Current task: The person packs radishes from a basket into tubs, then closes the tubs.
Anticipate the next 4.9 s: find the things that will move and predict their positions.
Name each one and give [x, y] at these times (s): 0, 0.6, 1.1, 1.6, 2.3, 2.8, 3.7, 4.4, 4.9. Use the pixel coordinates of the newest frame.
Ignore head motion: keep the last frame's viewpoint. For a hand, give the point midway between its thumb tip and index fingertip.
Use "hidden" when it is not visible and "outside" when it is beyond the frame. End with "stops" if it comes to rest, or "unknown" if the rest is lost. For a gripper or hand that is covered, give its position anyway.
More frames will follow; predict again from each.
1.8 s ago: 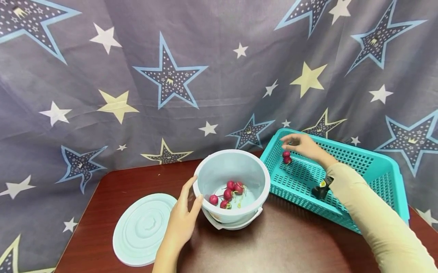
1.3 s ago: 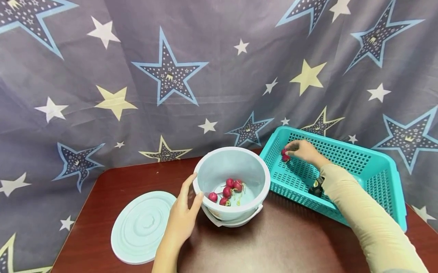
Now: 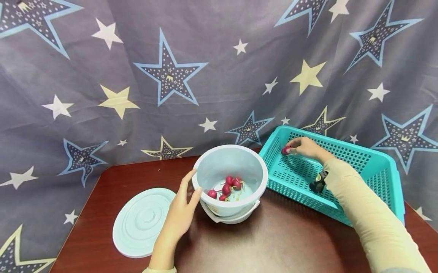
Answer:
red radish: [287, 151] [287, 146] [286, 146] [275, 148] [252, 163] [248, 168] [235, 199] stops
right hand: [282, 149] [280, 145] [278, 145] [270, 146] [248, 162] [243, 169] [241, 171] [258, 152] [268, 123]

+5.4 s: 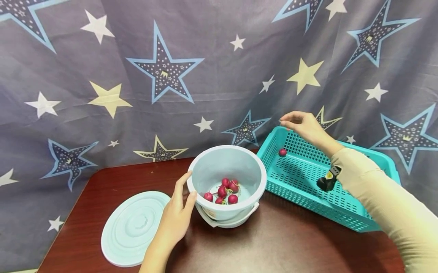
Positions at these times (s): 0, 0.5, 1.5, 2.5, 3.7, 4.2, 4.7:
right hand: [276, 121] [283, 131] [277, 152] [276, 153] [280, 154] [278, 152] [278, 156]

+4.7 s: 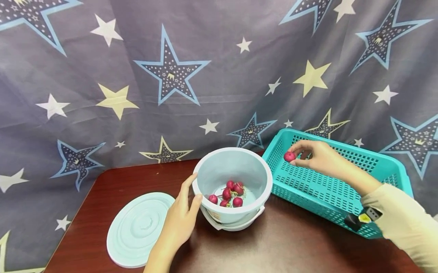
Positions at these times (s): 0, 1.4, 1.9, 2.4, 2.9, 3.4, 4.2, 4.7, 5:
red radish: [289, 157] [250, 177] [250, 179] [251, 201] stops
left hand: [196, 183] [195, 182] [195, 183] [195, 183] [191, 180] [157, 186] [113, 202] [110, 217] [110, 220]
right hand: [284, 159] [245, 179] [245, 179] [246, 179] [241, 186] [205, 200] [153, 226] [163, 220] [168, 219]

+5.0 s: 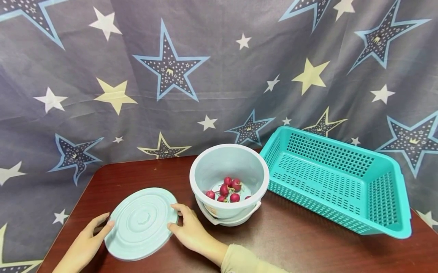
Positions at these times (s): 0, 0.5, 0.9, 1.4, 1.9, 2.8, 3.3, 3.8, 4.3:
round pale blue lid: [142, 223] [142, 223] [141, 223] [136, 222] [124, 217] [134, 188] [176, 173] [198, 175] [226, 167]
left hand: [109, 214] [110, 216] [112, 214] [102, 212] [84, 208] [67, 197] [125, 200] [154, 199] [187, 181]
right hand: [165, 214] [167, 216] [167, 216] [166, 213] [156, 213] [177, 183] [218, 154] [238, 156] [260, 154]

